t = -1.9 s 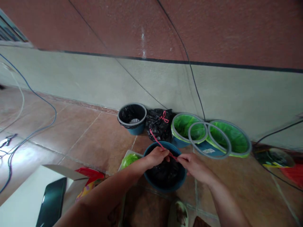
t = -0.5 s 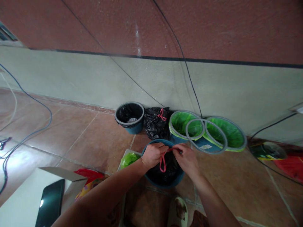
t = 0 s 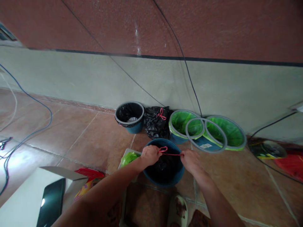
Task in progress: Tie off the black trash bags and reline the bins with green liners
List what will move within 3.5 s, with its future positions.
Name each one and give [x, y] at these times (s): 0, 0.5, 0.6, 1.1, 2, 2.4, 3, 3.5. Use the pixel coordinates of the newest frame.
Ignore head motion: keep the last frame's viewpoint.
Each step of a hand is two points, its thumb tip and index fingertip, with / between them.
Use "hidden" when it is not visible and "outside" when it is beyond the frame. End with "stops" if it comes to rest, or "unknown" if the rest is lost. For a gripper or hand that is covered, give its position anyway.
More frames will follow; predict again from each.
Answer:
left hand: [160, 154]/[158, 155] [157, 153]/[158, 157] [159, 151]/[159, 155] [169, 156]/[168, 154] [167, 155]/[166, 154] [165, 156]/[170, 156] [162, 148]/[168, 144] [166, 152]/[168, 155]
right hand: [183, 155]/[180, 158] [195, 154]/[191, 157] [194, 152]/[191, 156] [173, 143]/[170, 145] [170, 154]/[168, 157] [173, 157]/[169, 156] [170, 150]/[164, 149] [169, 152]/[167, 155]

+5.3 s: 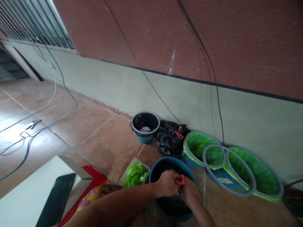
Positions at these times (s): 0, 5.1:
right hand: [180, 183]/[176, 182] [164, 172]/[163, 168]

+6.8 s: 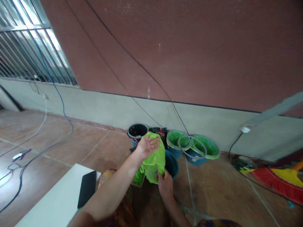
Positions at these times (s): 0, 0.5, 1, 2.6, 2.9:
green plastic bin liner: [154, 161] [170, 168] [167, 170] [166, 165] [170, 159]
left hand: [148, 136]/[156, 137] [136, 136]/[134, 135] unknown
right hand: [160, 171]/[158, 170] [194, 161]/[194, 161] [180, 152]/[181, 153] [202, 169]/[196, 163] [212, 168]/[207, 160]

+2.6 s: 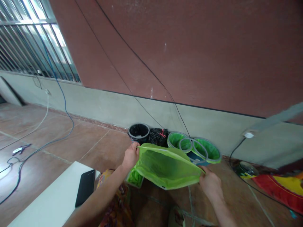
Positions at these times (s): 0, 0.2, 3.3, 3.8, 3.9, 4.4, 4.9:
green plastic bin liner: [167, 167] [171, 161] hidden [165, 173] [162, 172] [161, 173] [158, 173]
right hand: [204, 173]/[198, 166] [215, 173]/[210, 164] [164, 155]/[164, 157] unknown

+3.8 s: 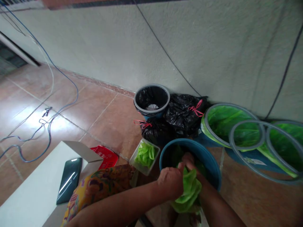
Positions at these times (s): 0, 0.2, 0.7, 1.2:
green plastic bin liner: [187, 189] [180, 187] [178, 186] [172, 182]
left hand: [178, 187]/[182, 169] [168, 168]/[170, 162] [162, 152]/[162, 153] [160, 149]/[160, 149]

